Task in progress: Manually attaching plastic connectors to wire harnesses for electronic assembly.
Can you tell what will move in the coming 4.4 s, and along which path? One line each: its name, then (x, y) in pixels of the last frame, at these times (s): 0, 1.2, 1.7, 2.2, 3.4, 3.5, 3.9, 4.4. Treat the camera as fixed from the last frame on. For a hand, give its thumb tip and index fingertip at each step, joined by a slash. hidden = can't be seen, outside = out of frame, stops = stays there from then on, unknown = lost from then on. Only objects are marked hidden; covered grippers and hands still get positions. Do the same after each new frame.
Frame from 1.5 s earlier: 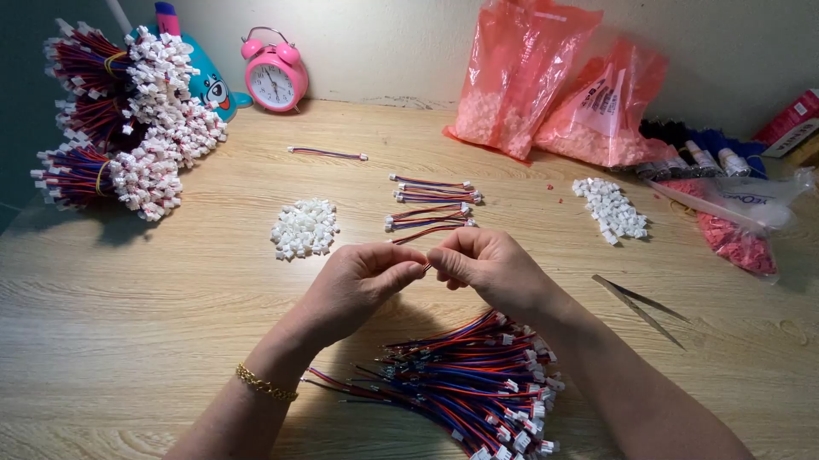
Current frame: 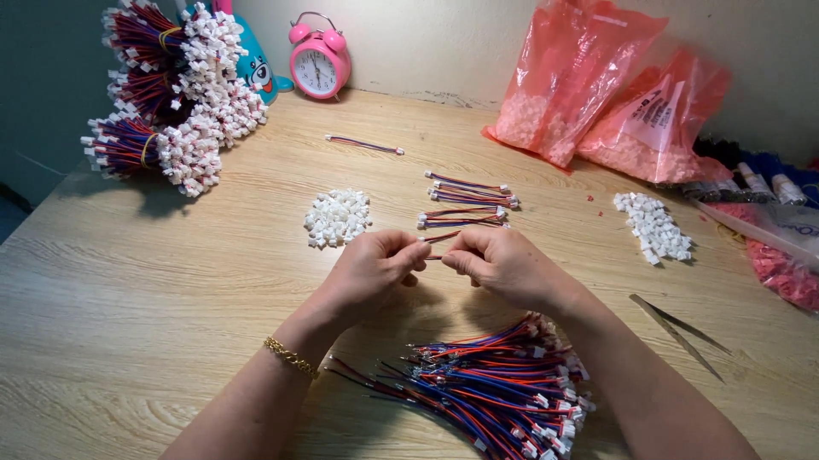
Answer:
red and blue wire harness: (438, 258) (447, 242) (444, 240) (448, 237) (447, 246) (447, 243) (452, 246) (447, 252)
left hand: (427, 248)/(429, 258) (429, 240)/(431, 243) (427, 235)/(428, 235) (435, 238)/(435, 240) (437, 245)/(439, 245) (435, 243)/(439, 245) (431, 237)/(437, 239) (435, 246)/(438, 254)
right hand: (446, 254)/(448, 267) (453, 240)/(455, 248) (450, 244)/(440, 241) (459, 243)/(451, 240) (452, 248)/(442, 249) (455, 246)/(446, 250) (464, 253)/(454, 255) (455, 256)/(450, 256)

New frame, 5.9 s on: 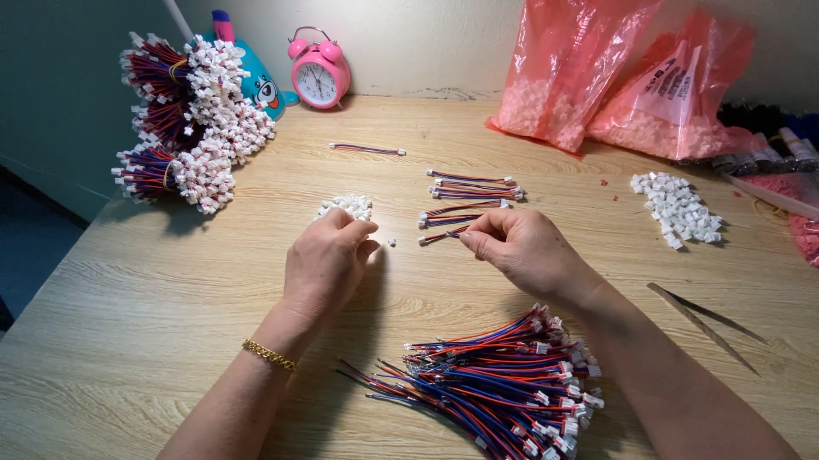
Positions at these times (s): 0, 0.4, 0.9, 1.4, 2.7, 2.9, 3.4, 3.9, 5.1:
red and blue wire harness: (458, 234) (454, 241) (447, 256) (447, 259) (448, 264) (446, 265) (442, 262) (443, 258) (446, 237)
small white plastic connector: (390, 241) (409, 248) (434, 256) (435, 260) (437, 263) (437, 264) (436, 262) (434, 257) (421, 238)
left hand: (372, 247)/(372, 229) (401, 245)/(399, 244) (433, 258)/(436, 244) (436, 263)/(440, 250) (438, 268)/(441, 252) (438, 267)/(441, 251) (434, 264)/(439, 251) (428, 252)/(434, 247) (418, 235)/(418, 227)
right hand: (472, 242)/(464, 243) (469, 249)/(462, 250) (458, 259)/(455, 264) (456, 265)/(454, 266) (457, 266)/(458, 272) (455, 267)/(455, 274) (453, 263)/(451, 273) (448, 266)/(446, 271) (464, 243)/(455, 243)

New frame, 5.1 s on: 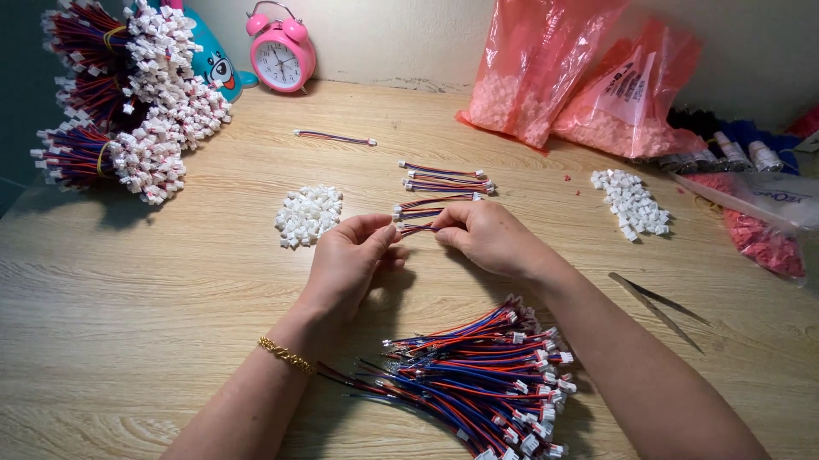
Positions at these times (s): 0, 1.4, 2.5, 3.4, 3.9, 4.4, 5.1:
red and blue wire harness: (424, 229) (440, 220) stops
red and blue wire harness: hidden hidden (470, 327) (494, 268) (467, 226) (460, 205) (457, 218)
left hand: (395, 227)/(394, 219) (409, 275)/(418, 274) (415, 280)/(424, 270) (439, 273)/(436, 239) (397, 226)/(362, 174) (458, 212)/(465, 204) (421, 230)/(421, 225)
right hand: (443, 235)/(433, 235) (479, 421)/(492, 402) (506, 311)/(498, 314) (527, 242)/(515, 242) (519, 213)/(505, 203) (462, 212)/(454, 202) (499, 211)/(492, 220)

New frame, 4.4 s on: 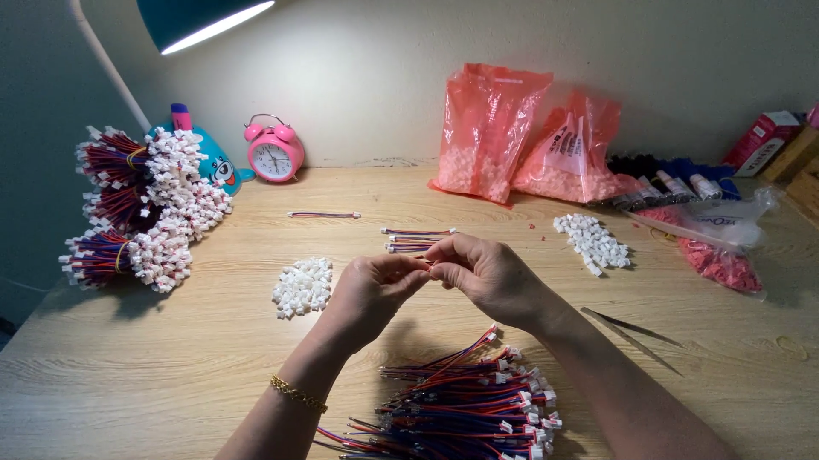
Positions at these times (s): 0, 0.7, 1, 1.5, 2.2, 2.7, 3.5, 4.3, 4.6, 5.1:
red and blue wire harness: (429, 264) (431, 276) (429, 289) (402, 300) (404, 292) (403, 285) (409, 286) (406, 282) (408, 287) (409, 293)
left hand: (428, 270)/(434, 263) (400, 290)/(401, 286) (388, 299)/(390, 298) (393, 303)/(397, 302) (396, 293)/(395, 296) (393, 285)/(397, 289) (396, 285)/(398, 288) (390, 278)/(395, 278) (400, 284)/(402, 289) (403, 287)/(404, 292)
right hand: (430, 270)/(423, 262) (466, 265)/(462, 273) (471, 280)/(470, 291) (410, 298)/(409, 305) (414, 289)/(414, 294) (412, 289)/(412, 293) (412, 282)/(406, 280) (418, 282)/(415, 281) (416, 286)/(414, 286) (415, 294)/(413, 297)

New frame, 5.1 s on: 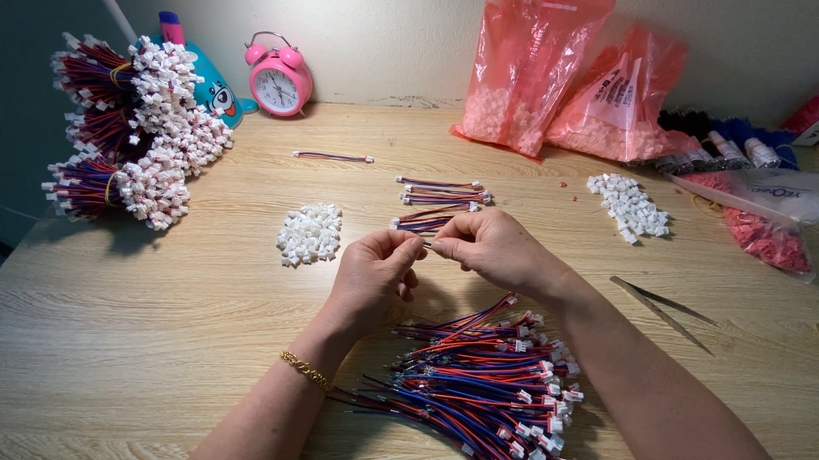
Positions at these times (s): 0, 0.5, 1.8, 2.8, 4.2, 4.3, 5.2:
left hand: (422, 239)/(422, 244) (409, 234)/(420, 245) (406, 232)/(412, 226) (328, 261)/(327, 253) (339, 262)/(335, 261) (337, 258)/(336, 259) (407, 240)/(415, 234)

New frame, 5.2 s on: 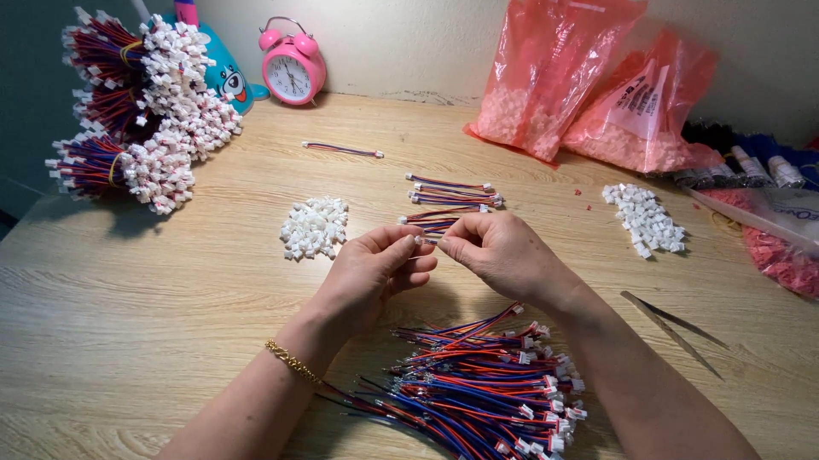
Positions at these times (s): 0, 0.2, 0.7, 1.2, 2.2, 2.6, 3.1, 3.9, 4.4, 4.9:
right hand: (448, 245)/(443, 251) (444, 246)/(443, 253) (443, 250)/(441, 255) (444, 252)/(444, 259) (442, 253)/(445, 262) (441, 254)/(442, 262) (440, 256)/(436, 263) (442, 251)/(438, 258) (439, 250)/(436, 256) (432, 248)/(437, 257)

